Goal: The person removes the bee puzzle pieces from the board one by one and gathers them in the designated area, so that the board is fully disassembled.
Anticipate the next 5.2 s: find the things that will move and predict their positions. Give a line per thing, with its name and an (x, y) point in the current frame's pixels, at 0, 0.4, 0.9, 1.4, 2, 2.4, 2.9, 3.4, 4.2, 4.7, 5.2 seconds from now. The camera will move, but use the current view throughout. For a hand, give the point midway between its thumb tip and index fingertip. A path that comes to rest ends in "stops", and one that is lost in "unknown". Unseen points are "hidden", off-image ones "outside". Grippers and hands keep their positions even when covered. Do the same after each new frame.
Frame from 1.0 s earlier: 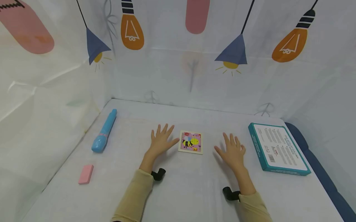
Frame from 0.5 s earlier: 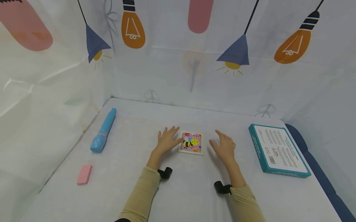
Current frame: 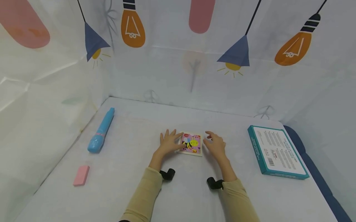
right hand: (206, 137) (201, 138) (200, 141) (200, 139) (199, 138) (200, 139) (197, 140) (196, 140) (197, 136) (198, 136) (194, 136)

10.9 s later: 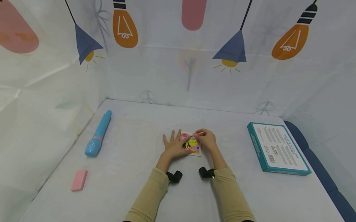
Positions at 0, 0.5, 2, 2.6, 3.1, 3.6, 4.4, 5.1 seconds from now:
pink corner puzzle piece with lettering: (196, 135) (200, 134) (218, 137) (228, 139) (234, 140) stops
right hand: (197, 135) (202, 134) (222, 136) (233, 138) (239, 139) (240, 140) (240, 140) (224, 135)

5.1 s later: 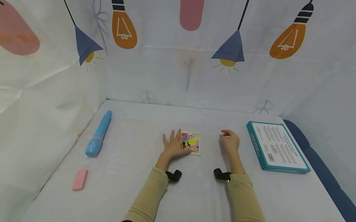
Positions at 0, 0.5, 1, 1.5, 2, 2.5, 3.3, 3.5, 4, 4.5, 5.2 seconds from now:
pink puzzle piece with bee wing tip: (189, 137) (189, 137) (189, 137) (189, 137) (189, 137) (189, 136) (200, 132) (205, 132) (215, 135) (222, 137) (225, 138)
right hand: (223, 134) (212, 135) (201, 135) (194, 136) (193, 139) (193, 138) (204, 132) (210, 132) (222, 135) (229, 138) (232, 140)

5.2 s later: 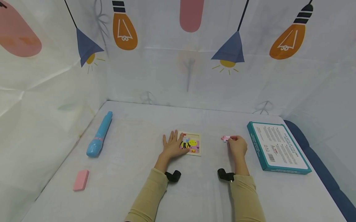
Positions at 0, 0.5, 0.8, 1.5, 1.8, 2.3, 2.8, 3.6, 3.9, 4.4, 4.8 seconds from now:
pink corner puzzle piece with red flower: (184, 136) (184, 136) (184, 136) (184, 136) (184, 136) (184, 136) (184, 136) (184, 135) (187, 132) (203, 131) (211, 133)
right hand: (233, 140) (232, 138) (228, 135) (212, 133) (205, 134) (191, 137) (186, 140) (186, 135) (189, 134) (205, 132) (214, 134)

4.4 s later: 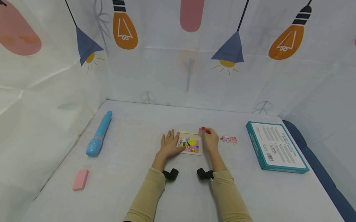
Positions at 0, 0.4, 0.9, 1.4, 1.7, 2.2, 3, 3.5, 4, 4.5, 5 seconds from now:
pink corner puzzle piece with red flower: (202, 130) (211, 133) (216, 137) (217, 138) (217, 138) (217, 138) (217, 138) (217, 138) (217, 138) (217, 138) hidden
puzzle piece with yellow bee face: (194, 142) (194, 142) (194, 142) (194, 142) (194, 142) (194, 142) (193, 143) (194, 142) (194, 142) (195, 142) (201, 137)
right hand: (205, 131) (213, 134) (220, 138) (222, 138) (220, 136) (208, 137) (197, 144) (197, 143) (198, 143) (198, 144) (205, 139)

